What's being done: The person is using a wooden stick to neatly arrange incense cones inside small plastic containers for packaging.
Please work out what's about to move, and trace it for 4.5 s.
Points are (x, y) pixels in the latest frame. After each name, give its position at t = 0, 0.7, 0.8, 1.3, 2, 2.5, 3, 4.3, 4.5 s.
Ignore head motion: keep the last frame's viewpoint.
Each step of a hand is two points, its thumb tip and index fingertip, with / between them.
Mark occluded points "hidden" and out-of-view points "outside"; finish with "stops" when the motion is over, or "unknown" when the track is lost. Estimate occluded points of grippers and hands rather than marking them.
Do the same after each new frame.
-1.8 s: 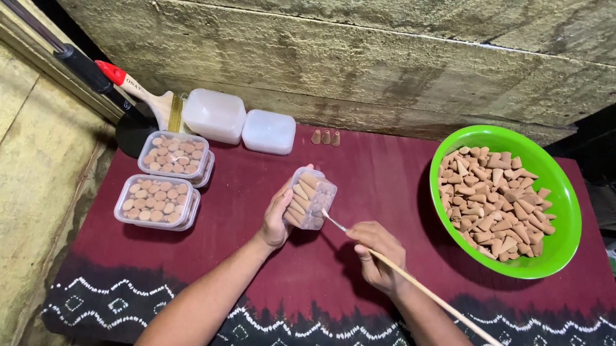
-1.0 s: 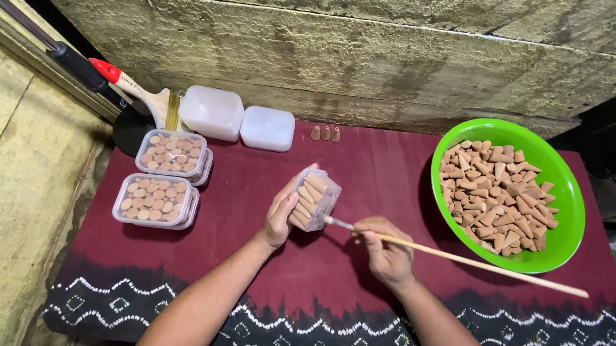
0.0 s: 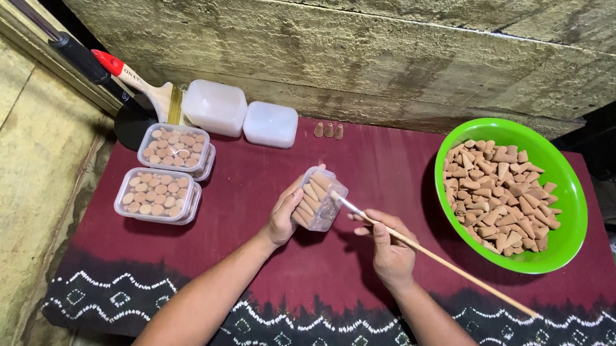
long thin wooden paintbrush: (431, 255) (434, 254) (432, 256) (431, 249) (432, 272) (438, 266) (395, 270) (437, 277) (435, 269)
left hand: (301, 190)/(320, 167) (301, 189)/(322, 167) (301, 189)/(321, 166) (301, 190)/(321, 167) (298, 189)/(311, 158) (296, 188)/(310, 152) (301, 188)/(316, 158) (296, 185)/(316, 161) (299, 186)/(318, 163)
right hand: (376, 224)/(367, 211) (377, 222)/(367, 211) (372, 225)/(363, 215) (371, 226)/(359, 218) (357, 243)/(349, 236) (360, 230)/(352, 223) (359, 234)/(355, 222) (356, 247)/(343, 238) (376, 230)/(366, 218)

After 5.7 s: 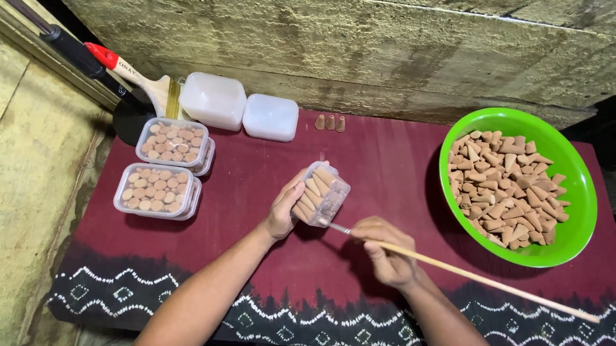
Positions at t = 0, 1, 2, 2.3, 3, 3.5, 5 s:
long thin wooden paintbrush: (449, 268) (437, 265) (431, 264) (428, 259) (416, 266) (402, 272) (441, 274)
left hand: (302, 184)/(323, 163) (305, 184)/(326, 160) (294, 168)/(308, 153) (320, 193)/(317, 157) (331, 206)/(315, 166) (326, 200)/(312, 168) (317, 193)/(308, 169)
right hand: (367, 244)/(353, 235) (385, 226)/(371, 211) (380, 234)/(361, 218) (381, 229)/(361, 212) (369, 213)/(363, 202) (361, 221)/(354, 210) (377, 225)/(368, 217)

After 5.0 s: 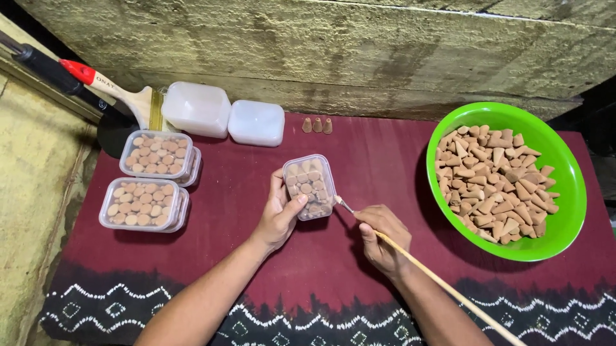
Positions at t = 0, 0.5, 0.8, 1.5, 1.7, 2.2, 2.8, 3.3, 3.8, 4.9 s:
long thin wooden paintbrush: (427, 271) (427, 272) (412, 273) (399, 268) (414, 266) (411, 267) (406, 274) (408, 271) (407, 280) (403, 264)
left hand: (303, 195)/(294, 171) (300, 194)/(292, 173) (304, 198)/(293, 175) (304, 193)/(293, 170) (301, 190)/(298, 170) (300, 186)/(296, 168) (302, 188)/(296, 169) (303, 188)/(297, 171) (299, 187)/(293, 172) (318, 204)/(304, 186)
right hand: (362, 225)/(354, 217) (354, 226)/(347, 218) (356, 231)/(349, 220) (363, 224)/(356, 209) (369, 221)/(361, 208) (366, 224)/(361, 212) (356, 225)/(352, 214) (362, 225)/(359, 211) (354, 233)/(347, 221) (363, 221)/(358, 206)

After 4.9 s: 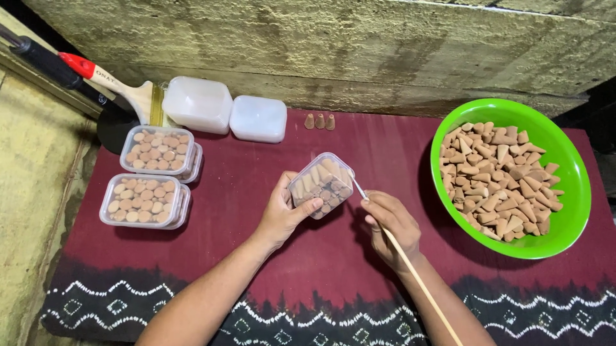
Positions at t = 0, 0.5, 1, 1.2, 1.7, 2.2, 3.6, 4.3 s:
clear plastic container of incense cones: (321, 185) (321, 185) (322, 185) (324, 186) (326, 188) (324, 187) (315, 179) (308, 178)
long thin wooden paintbrush: (407, 262) (429, 273) (433, 271) (429, 264) (411, 278) (429, 282) (420, 276) (414, 279)
left hand: (320, 201)/(306, 183) (315, 192)/(307, 182) (321, 198)/(310, 179) (323, 201)/(312, 179) (330, 208)/(314, 182) (325, 202)/(312, 180) (312, 189)/(305, 177) (309, 191)/(298, 167)
right hand: (367, 219)/(362, 203) (351, 227)/(345, 220) (364, 221)/(357, 212) (378, 212)/(372, 200) (364, 217)/(362, 207) (356, 223)/(350, 215) (357, 224)/(351, 215) (348, 226)/(343, 217)

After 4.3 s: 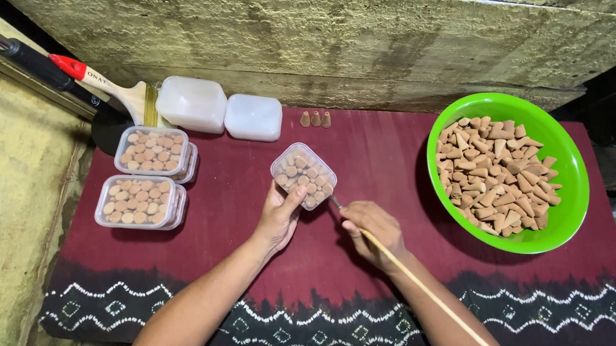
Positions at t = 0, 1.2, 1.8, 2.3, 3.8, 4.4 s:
clear plastic container of incense cones: (304, 176) (303, 177) (274, 174) (291, 192) (173, 182) (108, 158)
long thin wooden paintbrush: (411, 275) (451, 259) (347, 167) (348, 177) stops
left hand: (305, 188)/(295, 165) (301, 188)/(291, 163) (238, 152)/(280, 160) (280, 166)/(297, 186) (162, 211)/(137, 159) (123, 188)/(70, 149)
right hand: (344, 223)/(340, 214) (379, 206)/(368, 200) (371, 183)/(370, 166) (302, 216)/(305, 185) (198, 217)/(185, 136) (145, 186)/(113, 106)

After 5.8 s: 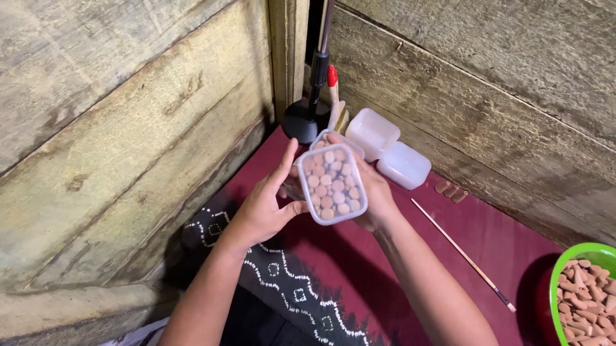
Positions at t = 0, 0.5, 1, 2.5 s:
clear plastic container of incense cones: (332, 184) (307, 207) (298, 197) (287, 222)
left hand: (313, 206)/(292, 140) (302, 244)/(308, 165) (288, 226)/(295, 158) (270, 239)/(278, 212)
right hand: (352, 158)/(336, 137) (326, 168)/(306, 157) (309, 244)/(315, 173) (300, 248)/(298, 226)

